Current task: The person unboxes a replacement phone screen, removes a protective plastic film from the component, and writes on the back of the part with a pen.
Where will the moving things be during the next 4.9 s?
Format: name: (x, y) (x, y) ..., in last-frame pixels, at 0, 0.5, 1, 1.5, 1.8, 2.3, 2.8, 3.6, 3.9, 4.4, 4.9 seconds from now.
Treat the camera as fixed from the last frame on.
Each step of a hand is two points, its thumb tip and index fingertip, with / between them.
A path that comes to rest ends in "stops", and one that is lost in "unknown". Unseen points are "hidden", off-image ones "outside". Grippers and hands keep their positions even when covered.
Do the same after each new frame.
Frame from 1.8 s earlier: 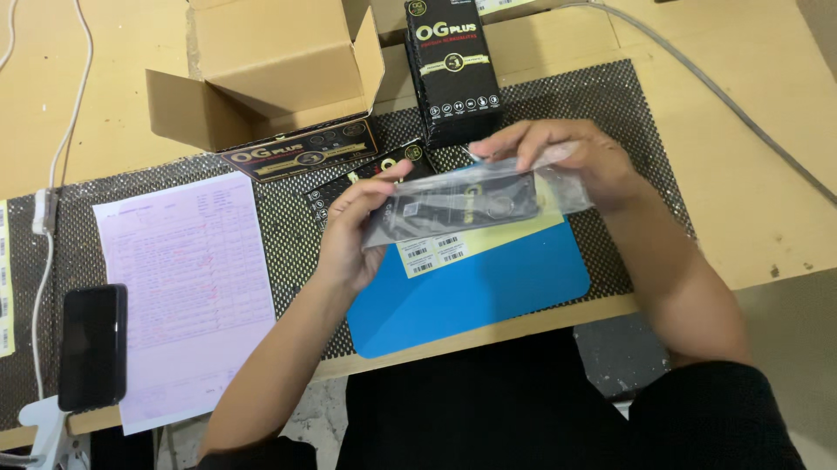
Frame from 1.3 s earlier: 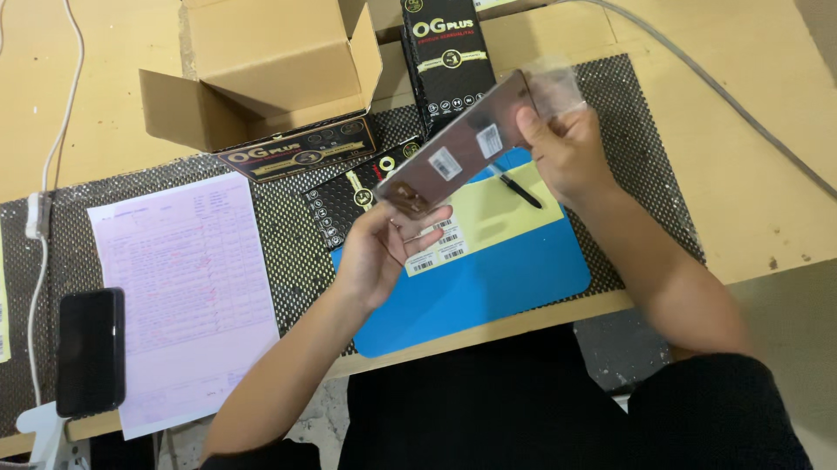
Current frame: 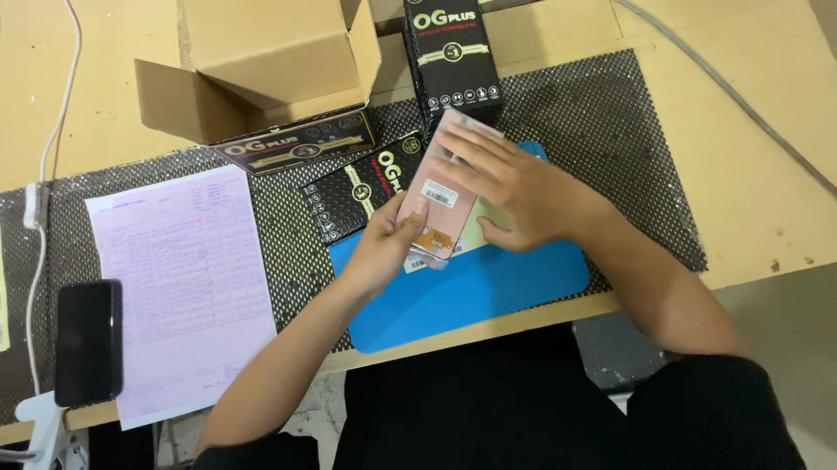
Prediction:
phone screen in clear bag: (449, 185) (461, 156) (548, 85) (493, 121) (463, 121) hidden hidden hidden hidden hidden hidden
black OG Plus sleeve: (362, 188) (372, 178) (401, 195) (396, 198) (390, 190) (391, 190) (346, 151) (285, 119) stops
black OG Plus sleeve: (451, 48) (451, 48) (451, 48) (451, 48) (451, 48) (451, 48) (451, 48) (493, 37) (374, 174) (414, 189) (384, 183)
left hand: (429, 205)/(441, 196) (377, 174)/(388, 153) (443, 218)/(404, 151) (451, 213)/(391, 152) (439, 203)/(375, 144) (445, 208)/(386, 143) (305, 164)/(314, 161) (333, 138)/(307, 93) (417, 211)/(328, 120) (416, 216)/(425, 150) (415, 225)/(390, 142)
right hand: (476, 215)/(426, 166) (492, 150)/(458, 128) (525, 129)/(517, 100) (457, 176)/(440, 145) (510, 127)/(516, 93) (463, 184)/(444, 168) (498, 128)/(497, 94) (530, 97)/(533, 86) (438, 234)/(423, 205) (469, 160)/(459, 174) (630, 47)/(603, 57)

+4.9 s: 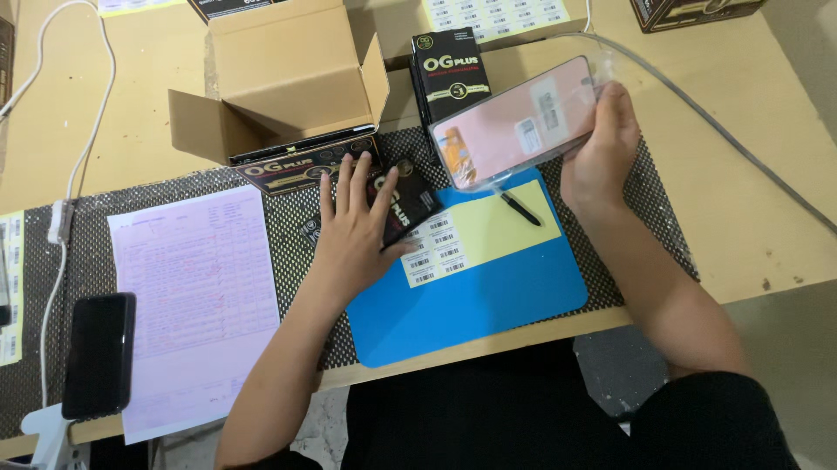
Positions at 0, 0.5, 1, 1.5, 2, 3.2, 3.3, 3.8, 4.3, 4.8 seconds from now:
black OG Plus sleeve: (388, 206) (371, 217) stops
pink-backed phone screen: (517, 125) (403, 200) (442, 166) (523, 136) (478, 203) (488, 178) (487, 179) (482, 177) (502, 163) (508, 154)
clear plastic bag: (521, 124) (391, 202) (349, 161) (381, 209) (368, 218) stops
left hand: (417, 247)/(395, 169) (326, 187)/(332, 176) (286, 179)/(287, 155) (337, 197)/(327, 161) (409, 220)/(422, 219) (448, 284)/(464, 305) (455, 286)/(470, 299) (462, 277)/(466, 272) (461, 268)/(473, 257) (459, 265)/(431, 224)
right hand: (612, 87)/(588, 95) (465, 198)/(456, 203) (490, 143)/(503, 192) (580, 127)/(562, 116) (557, 160)/(514, 205) (489, 226)/(477, 223) (488, 228)/(476, 224) (480, 221)/(471, 218) (494, 204)/(491, 202) (482, 203)/(476, 209)

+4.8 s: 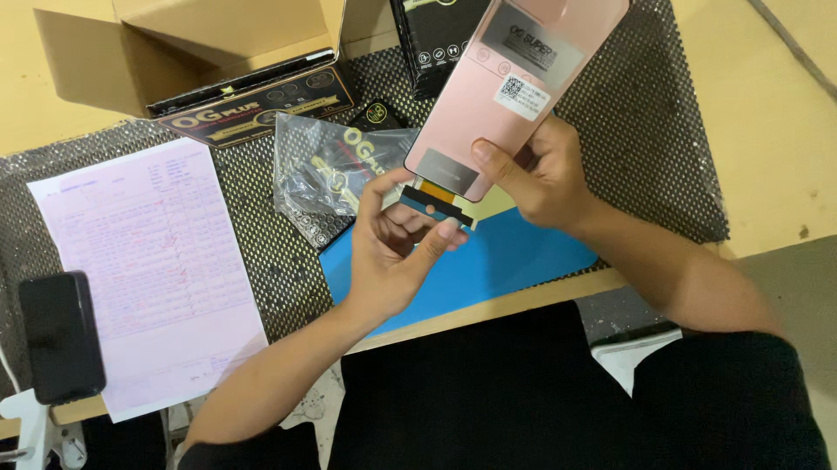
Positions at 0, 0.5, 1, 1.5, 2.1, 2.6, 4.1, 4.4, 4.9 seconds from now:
pink-backed phone screen: (517, 81) (495, 108) (510, 113) (502, 109) (428, 203) (435, 153) (354, 50) (378, 48) (387, 52)
OG Plus printed protective film: hidden hidden hidden hidden hidden hidden (420, 133) (458, 151) (443, 187)
left hand: (453, 230)/(418, 178) (451, 222)/(440, 207) (443, 223)/(446, 221) (442, 220)/(448, 218) (429, 237)/(438, 235) (373, 199)/(391, 175) (356, 166)/(329, 152) (372, 182)/(334, 134) (382, 190)/(340, 145)
right hand: (481, 148)/(473, 155) (466, 180)/(451, 165) (480, 194)/(469, 180) (475, 191)/(463, 170) (447, 197)/(450, 235) (466, 175)/(425, 171) (522, 110)/(527, 111) (560, 95)/(560, 88) (541, 178)/(543, 167)

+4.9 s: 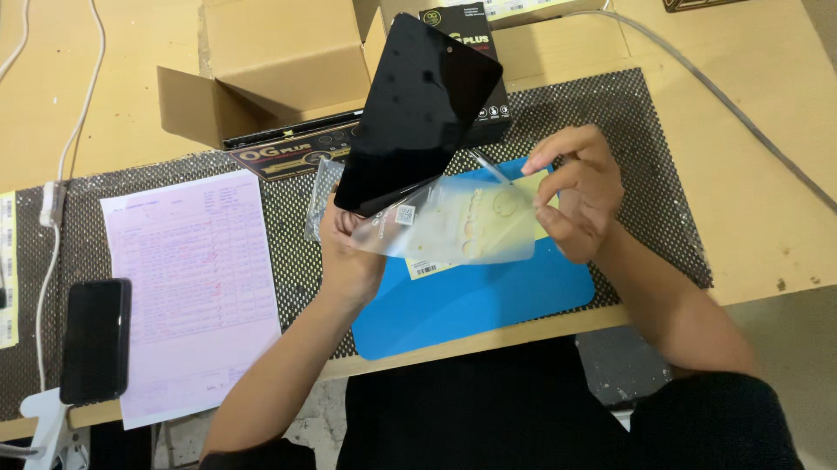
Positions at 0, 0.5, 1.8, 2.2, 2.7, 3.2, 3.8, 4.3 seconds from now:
pink-backed phone screen: (418, 115) (416, 115) (488, 218) (474, 219) (459, 177) (433, 127) (445, 140) (445, 142)
OG Plus printed protective film: (458, 221) (457, 221) (478, 195) (461, 200) (473, 177) (475, 188) (470, 165) (449, 144)
left hand: (405, 223)/(374, 183) (403, 221)/(376, 184) (411, 209)/(414, 236) (393, 194)/(421, 195) (405, 192)/(428, 201) (409, 210)/(380, 151) (427, 213)/(417, 184) (416, 206)/(402, 170)
right hand: (539, 214)/(540, 207) (539, 216)/(542, 211) (557, 136)/(557, 152) (542, 169)/(541, 179) (545, 151)/(544, 159) (555, 134)/(551, 131) (557, 141)/(555, 144) (589, 96)/(581, 102)

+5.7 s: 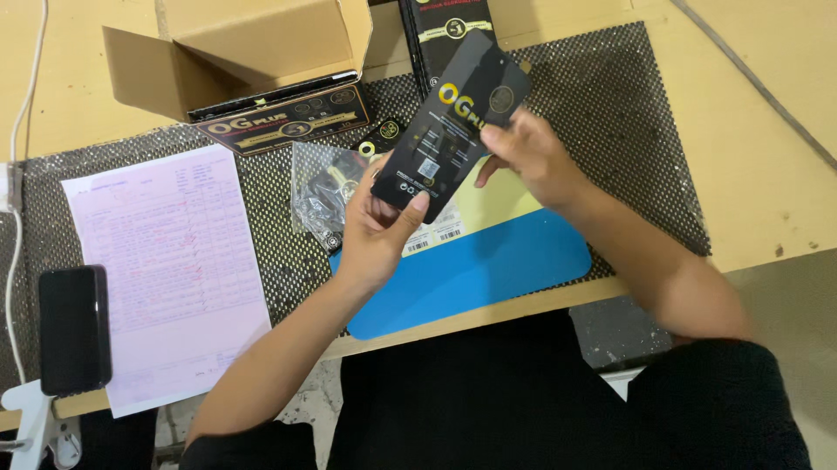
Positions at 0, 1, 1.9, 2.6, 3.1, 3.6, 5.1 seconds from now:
pink-backed phone screen: (451, 128) (463, 154) (442, 184) (437, 197) (457, 174) (445, 181) (428, 168)
OG Plus printed protective film: (451, 128) (463, 154) (442, 184) (437, 197) (457, 174) (445, 181) (428, 168)
left hand: (422, 197)/(407, 152) (434, 187)/(450, 208) (447, 207)/(445, 211) (421, 195)/(416, 236) (436, 214)/(443, 188) (434, 196)/(439, 192) (422, 184)/(433, 183)
right hand: (480, 134)/(465, 102) (474, 160)/(450, 136) (454, 192)/(432, 185) (454, 202)/(434, 202) (467, 177)/(449, 173) (457, 186)/(442, 184) (463, 162)/(450, 172)

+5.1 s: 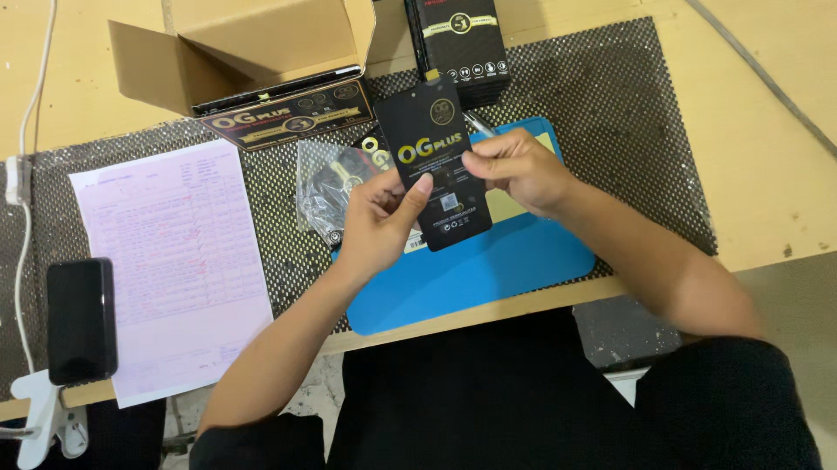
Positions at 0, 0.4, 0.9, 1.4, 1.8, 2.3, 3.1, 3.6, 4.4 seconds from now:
pink-backed phone screen: (433, 164) (458, 203) (455, 157) (454, 129) (444, 130) (447, 129) (440, 143) (441, 143) (456, 148)
OG Plus printed protective film: (433, 164) (458, 203) hidden hidden hidden hidden hidden hidden hidden
black smartphone: (82, 321) (82, 321) (82, 321) (82, 321) (74, 313) (102, 281) (130, 276) (122, 280) (122, 280)
left hand: (427, 180)/(438, 180) (457, 198)/(477, 173) (433, 182)/(452, 184) (297, 200)/(265, 158) (117, 290)/(30, 297) (133, 261)/(37, 268) (173, 304)/(129, 293) (166, 300)/(50, 311) (419, 210)/(394, 157)
right hand: (469, 159)/(456, 168) (471, 171)/(425, 144) (471, 150)/(468, 141) (468, 179)/(457, 171) (464, 173)/(447, 153) (467, 170)/(450, 149) (463, 180)/(444, 159) (465, 179)/(447, 161) (474, 187)/(475, 187)

